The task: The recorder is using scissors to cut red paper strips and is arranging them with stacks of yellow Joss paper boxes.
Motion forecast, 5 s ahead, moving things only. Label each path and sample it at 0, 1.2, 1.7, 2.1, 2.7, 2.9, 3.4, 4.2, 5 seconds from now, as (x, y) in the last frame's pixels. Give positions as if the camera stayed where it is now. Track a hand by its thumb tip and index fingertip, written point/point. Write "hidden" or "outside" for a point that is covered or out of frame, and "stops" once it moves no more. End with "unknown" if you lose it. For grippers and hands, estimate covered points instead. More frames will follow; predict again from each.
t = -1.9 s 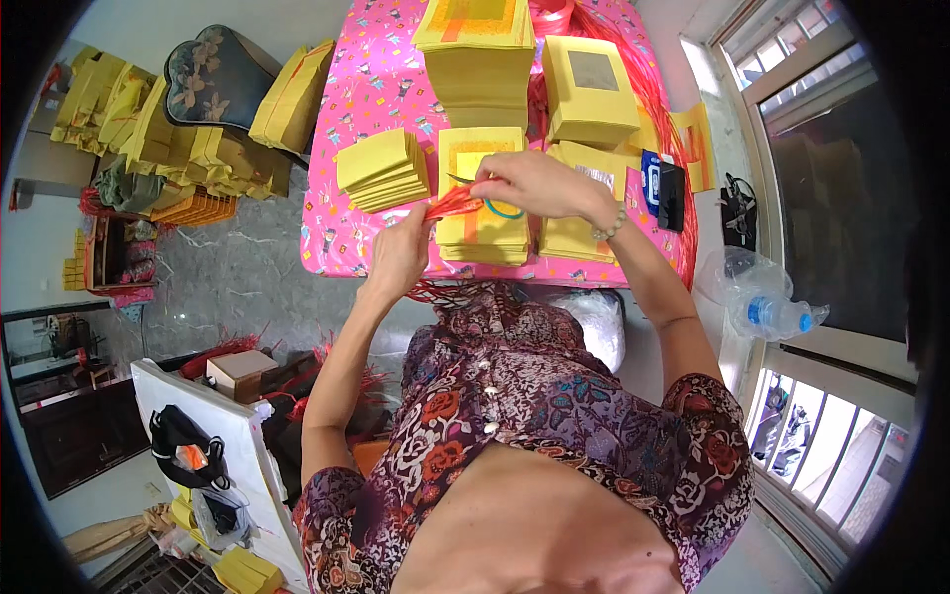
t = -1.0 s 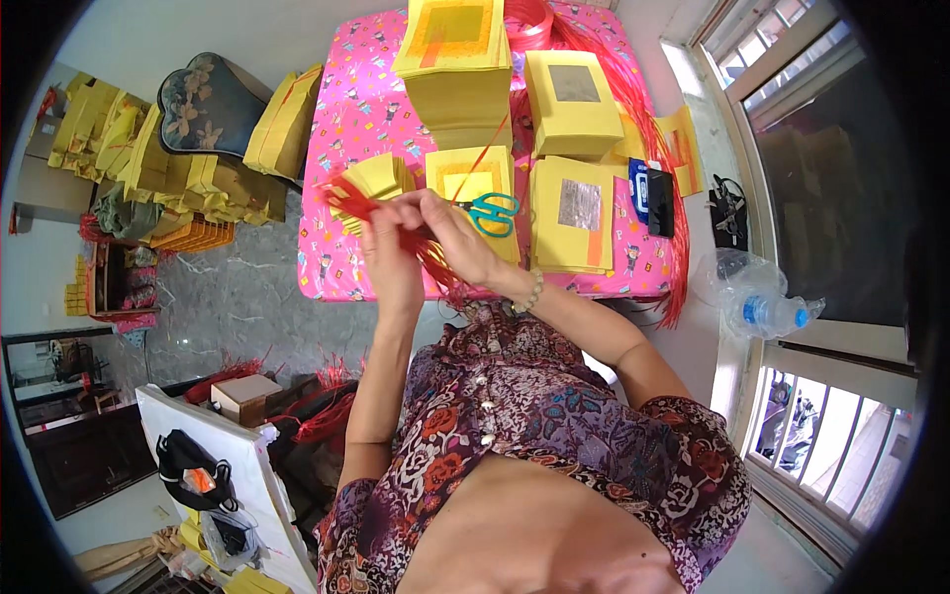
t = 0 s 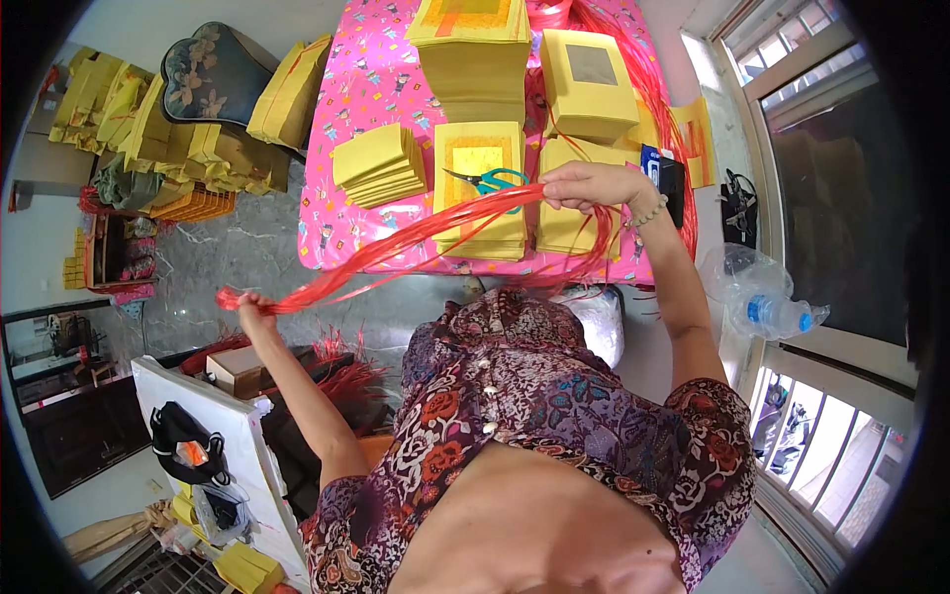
bundle of red strips: (416, 233) (421, 220) (427, 222) (446, 230) (423, 189) (431, 178) (406, 188) (366, 235) (416, 261)
left hand: (241, 291)/(244, 292) (368, 248)/(363, 217) (342, 247)/(345, 236) (439, 245)/(427, 190) (419, 211)/(426, 206) (437, 201)/(448, 196) (420, 188)/(440, 180) (238, 191)/(258, 210) (262, 259)/(255, 263)
right hand: (544, 192)/(555, 208) (490, 216)/(500, 212) (519, 217)/(528, 214) (485, 220)/(490, 210) (483, 182)/(483, 165) (453, 173)/(437, 169) (449, 165)/(415, 174) (414, 257)/(377, 237) (516, 217)/(537, 234)

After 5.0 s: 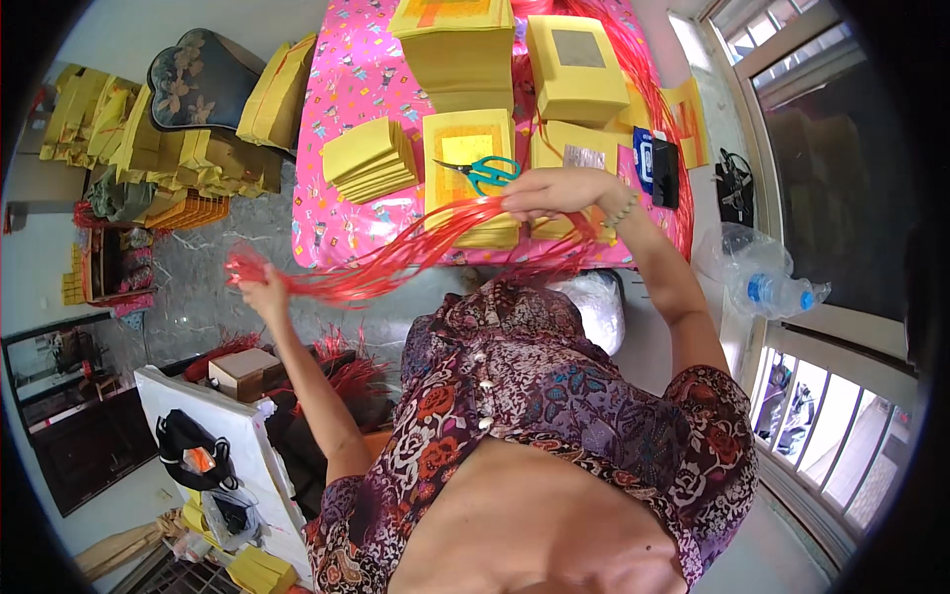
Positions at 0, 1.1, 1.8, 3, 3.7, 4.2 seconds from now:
bundle of red strips: (408, 255) (411, 220) (416, 220) (446, 212) (424, 166) (382, 217)
left hand: (254, 264)/(248, 269) (352, 260)/(334, 218) (324, 249)/(328, 235) (442, 224)/(439, 216) (436, 186)/(447, 173) (282, 158)/(315, 185)
right hand: (506, 204)/(528, 220) (482, 209)/(491, 206) (511, 217)/(519, 210) (465, 215)/(471, 195) (441, 160)/(428, 154) (409, 226)/(426, 260)

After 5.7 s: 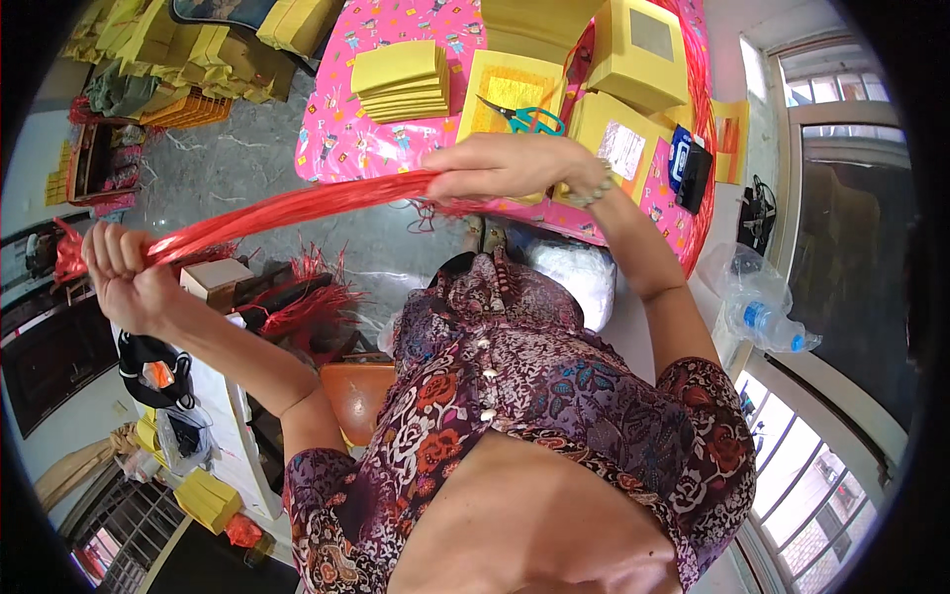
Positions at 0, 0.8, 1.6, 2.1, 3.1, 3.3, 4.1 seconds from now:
bundle of red strips: (304, 205) (450, 209) (425, 145) (451, 155) (476, 136) (454, 107) (418, 137)
left hand: (83, 247)/(94, 271) (292, 169)/(251, 148) (274, 163)/(280, 153) (443, 170)/(443, 100) (454, 151)/(455, 140) (444, 127)/(447, 127) (357, 50)/(384, 75)
right hand: (433, 193)/(442, 196) (537, 169)/(552, 184) (563, 170)/(569, 170) (502, 159)/(515, 152) (495, 147)/(508, 128) (512, 111)/(519, 102) (431, 158)/(413, 183)

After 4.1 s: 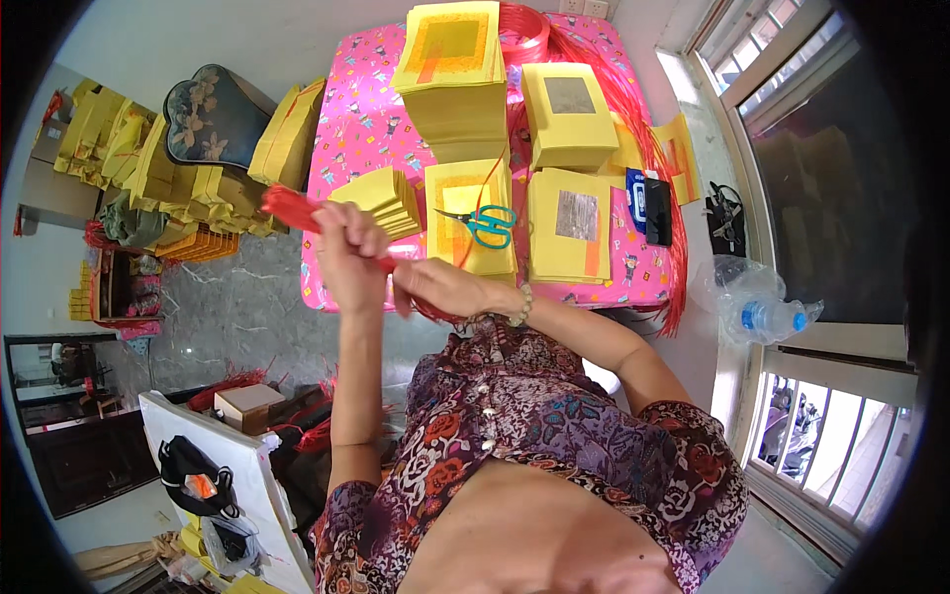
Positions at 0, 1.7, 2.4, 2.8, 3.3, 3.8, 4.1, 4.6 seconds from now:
bundle of red strips: (383, 264) (450, 276) (417, 284) (422, 285) (425, 271) (447, 299) (442, 294) (415, 253)
left hand: (318, 206)/(342, 222) (407, 293)/(419, 273) (252, 334)/(254, 324) (419, 295)/(410, 250) (372, 287)/(377, 278) (468, 269)/(455, 224) (487, 260)/(482, 237) (474, 243)/(464, 233)
right hand: (398, 279)/(393, 300) (480, 286)/(490, 282) (532, 270)/(536, 269) (455, 284)/(463, 273) (492, 265)/(502, 257) (486, 240)/(491, 227) (488, 237)/(484, 228) (497, 236)/(483, 225)

